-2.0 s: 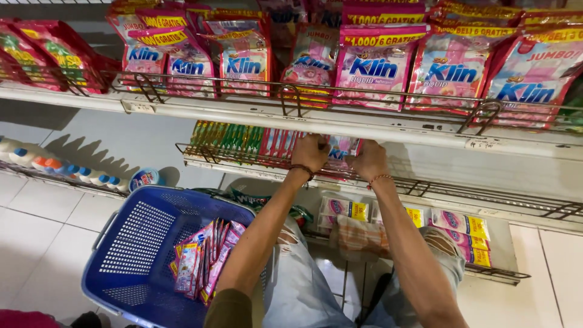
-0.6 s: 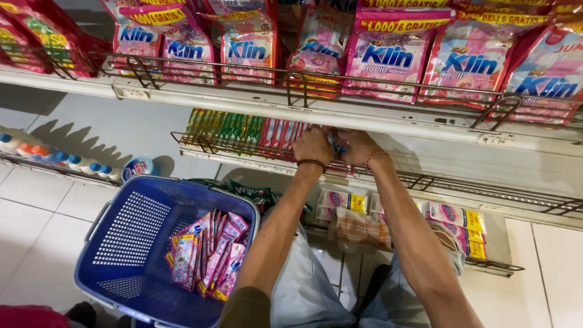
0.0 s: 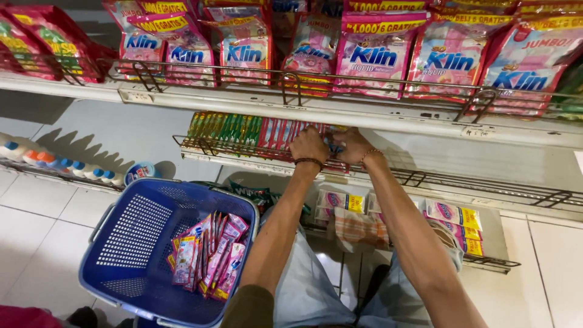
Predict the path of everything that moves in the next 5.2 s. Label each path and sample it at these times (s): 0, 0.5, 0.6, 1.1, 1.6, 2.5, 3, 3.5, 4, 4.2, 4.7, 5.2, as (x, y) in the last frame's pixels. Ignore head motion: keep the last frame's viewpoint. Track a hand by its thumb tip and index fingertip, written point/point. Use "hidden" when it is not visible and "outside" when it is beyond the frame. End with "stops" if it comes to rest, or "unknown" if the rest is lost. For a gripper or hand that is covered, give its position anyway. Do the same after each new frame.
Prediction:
pink Klin detergent sachet: hidden hidden hidden hidden hidden hidden (240, 232) (314, 214) (357, 174) (361, 155) (350, 148) (345, 150)
left hand: (321, 141)/(311, 135) (288, 167)/(287, 167) (278, 187)/(275, 189) (270, 202)/(268, 200) (206, 214)/(205, 204) (199, 252)/(186, 250) (232, 232)/(238, 215) (297, 227)/(294, 220) (337, 178)/(336, 172) (347, 148)/(344, 146) (338, 147)/(337, 144) (333, 148)/(326, 143)
right hand: (337, 158)/(333, 141) (334, 153)/(330, 140) (339, 154)/(332, 146) (337, 160)/(334, 144) (234, 275)/(223, 272) (225, 293)/(219, 290) (262, 258)/(263, 231) (328, 225)/(335, 212) (364, 193)/(369, 168) (372, 156)/(380, 138) (352, 157)/(360, 135) (350, 163)/(351, 136)

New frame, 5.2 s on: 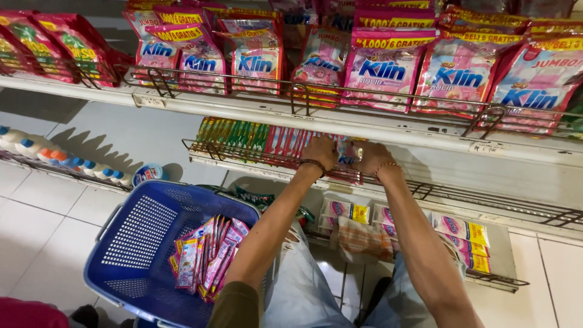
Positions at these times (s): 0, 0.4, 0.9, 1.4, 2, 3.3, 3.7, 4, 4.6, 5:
pink Klin detergent sachet: hidden hidden hidden hidden hidden hidden hidden hidden (220, 228) (299, 215)
left hand: (336, 153)/(329, 147) (331, 151)/(323, 142) (331, 152)/(322, 140) (332, 148)/(322, 145) (338, 147)/(320, 143) (190, 221)/(183, 223) (194, 267)/(184, 266) (191, 266)/(187, 262) (207, 232)/(215, 210) (281, 222)/(281, 215)
right hand: (352, 167)/(354, 141) (350, 165)/(346, 139) (346, 167)/(341, 136) (340, 165)/(338, 141) (339, 166)/(336, 145) (226, 249)/(216, 243) (210, 277)/(206, 272) (210, 276)/(207, 271) (239, 258)/(238, 237) (305, 233)/(312, 217)

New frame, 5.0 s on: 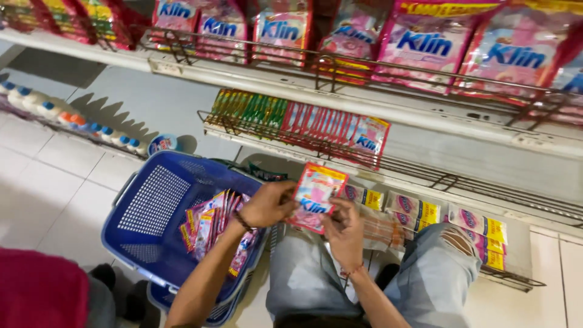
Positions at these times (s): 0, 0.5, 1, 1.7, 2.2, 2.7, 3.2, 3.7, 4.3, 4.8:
pink Klin detergent sachet: (316, 198) (391, 143) (384, 133) (372, 133) (369, 134) (367, 135) (378, 138) stops
left hand: (298, 203)/(299, 197) (372, 140)/(368, 138) (369, 136)/(369, 132) (355, 130)/(349, 124) (354, 133)/(348, 127) (354, 134)/(345, 123) (347, 149)/(339, 149) (273, 175)/(269, 173) (207, 205)/(201, 204) (219, 241)/(212, 235)
right hand: (321, 216)/(329, 201) (394, 151)/(415, 130) (378, 140)/(401, 117) (371, 148)/(377, 126) (364, 146)/(370, 131) (362, 149)/(368, 128) (372, 143)/(372, 121) (371, 140)/(374, 121) (271, 197)/(264, 189) (240, 238)/(235, 232)

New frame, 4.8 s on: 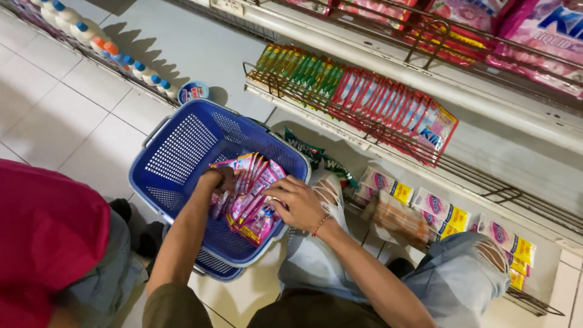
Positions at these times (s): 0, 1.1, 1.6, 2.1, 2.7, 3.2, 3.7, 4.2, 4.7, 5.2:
pink Klin detergent sachet: hidden (314, 178) (413, 162) (460, 123) (443, 121) (434, 120) (428, 121) (429, 121) (426, 119) (425, 117)
left hand: (235, 197)/(229, 190) (311, 171)/(316, 167) (384, 168)/(378, 167) (440, 112)/(433, 112) (426, 121)/(423, 116) (416, 114)/(408, 102) (409, 116)/(405, 99) (409, 109)/(403, 97) (404, 105)/(397, 96) (403, 102)/(397, 94)
right hand: (271, 203)/(266, 196) (320, 190)/(334, 171) (409, 179)/(427, 176) (463, 122)/(483, 112) (438, 127)/(457, 106) (434, 139)/(439, 125) (434, 131)/(430, 113) (425, 137)/(430, 114) (418, 134)/(425, 112) (416, 132)/(422, 113)

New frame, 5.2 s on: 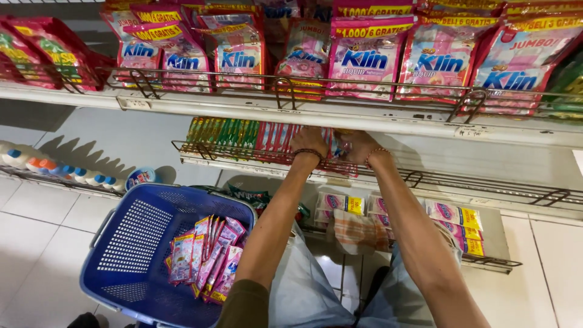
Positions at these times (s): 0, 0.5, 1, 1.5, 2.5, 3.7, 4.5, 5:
pink Klin detergent sachet: hidden hidden hidden hidden hidden (297, 215) (364, 136) (352, 138)
left hand: (319, 140)/(313, 134) (325, 145)/(313, 136) (325, 143)/(313, 139) (286, 150)/(282, 150) (198, 268)/(189, 265) (285, 224)/(295, 208) (348, 129)/(345, 126) (339, 136)/(337, 133)
right hand: (340, 160)/(340, 143) (340, 160)/(340, 129) (340, 157)/(338, 129) (336, 152)/(333, 126) (215, 251)/(212, 244) (308, 235)/(314, 211) (368, 140)/(378, 122) (353, 151)/(363, 126)

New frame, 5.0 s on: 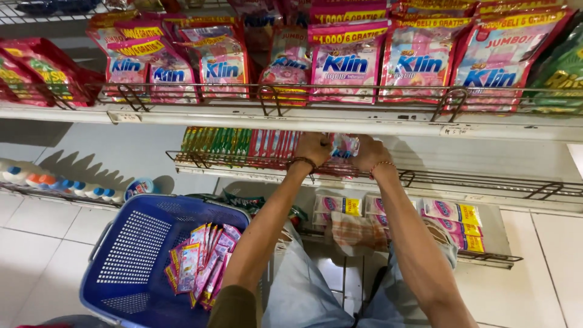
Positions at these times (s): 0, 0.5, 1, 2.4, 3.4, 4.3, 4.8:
pink Klin detergent sachet: (343, 149) (340, 151) (338, 152) (342, 155) (348, 160) stops
pink Klin detergent sachet: hidden hidden hidden hidden hidden (209, 235) (295, 181)
left hand: (331, 147)/(329, 144) (330, 147)/(326, 144) (325, 148)/(315, 133) (281, 159)/(277, 148) (206, 276)/(195, 271) (197, 239)/(208, 220) (282, 184)/(281, 173)
right hand: (346, 162)/(354, 136) (344, 163)/(346, 145) (340, 165)/(334, 144) (337, 157)/(334, 137) (207, 274)/(201, 267) (215, 246)/(211, 224) (303, 189)/(305, 169)

